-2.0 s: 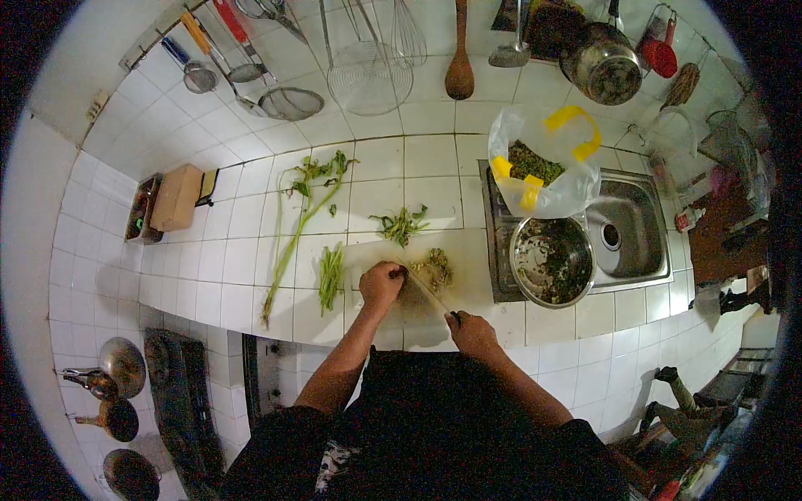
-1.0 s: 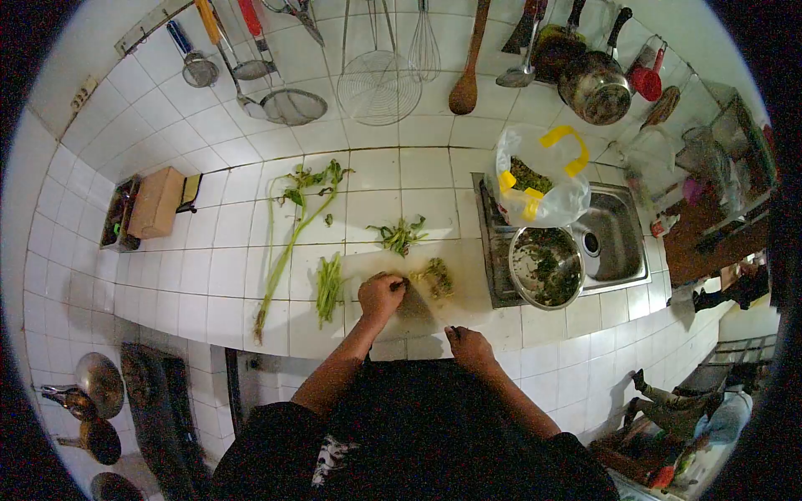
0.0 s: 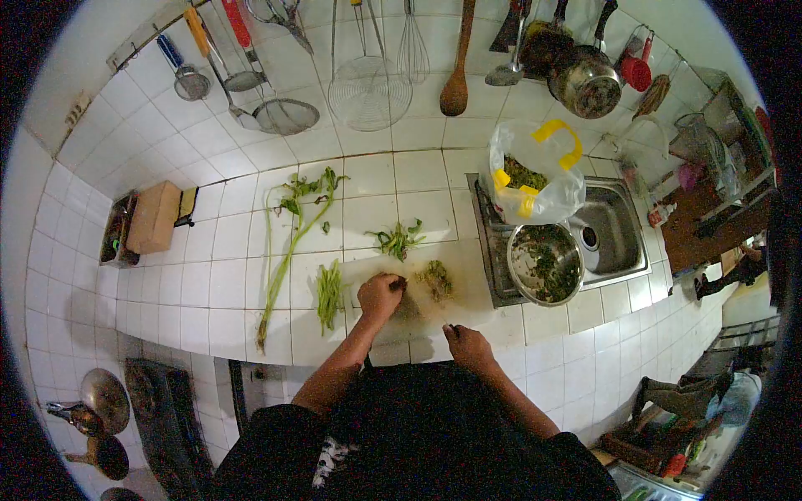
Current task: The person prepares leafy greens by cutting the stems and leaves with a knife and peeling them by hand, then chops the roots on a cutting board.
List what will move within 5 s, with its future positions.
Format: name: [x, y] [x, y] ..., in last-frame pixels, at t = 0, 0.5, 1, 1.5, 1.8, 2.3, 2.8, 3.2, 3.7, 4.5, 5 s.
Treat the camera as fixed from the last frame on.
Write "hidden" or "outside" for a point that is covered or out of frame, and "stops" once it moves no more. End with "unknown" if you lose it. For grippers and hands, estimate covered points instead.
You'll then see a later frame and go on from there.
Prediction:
bunch of vegetable roots: [399, 284] [416, 282] [397, 282] [405, 284] stops

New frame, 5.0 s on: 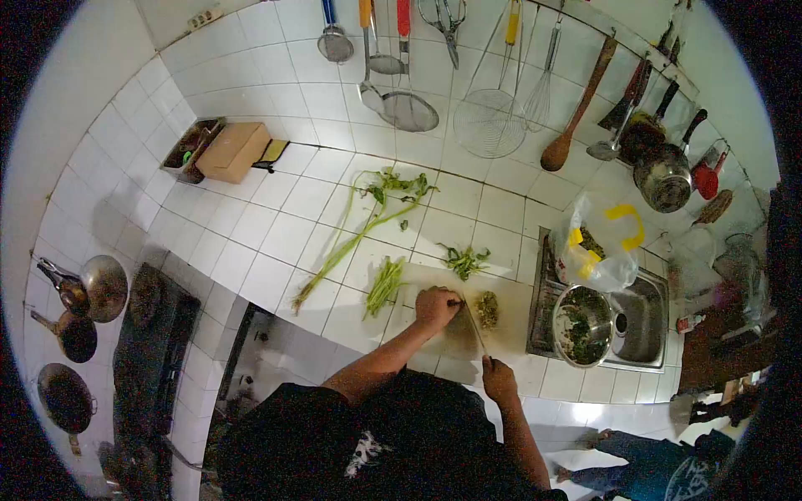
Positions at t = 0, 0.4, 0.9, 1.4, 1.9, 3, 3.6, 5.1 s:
kitchen knife with black handle: [477, 336] [476, 336] [480, 333] [477, 327] [487, 322] [480, 336] [485, 329] [486, 343]

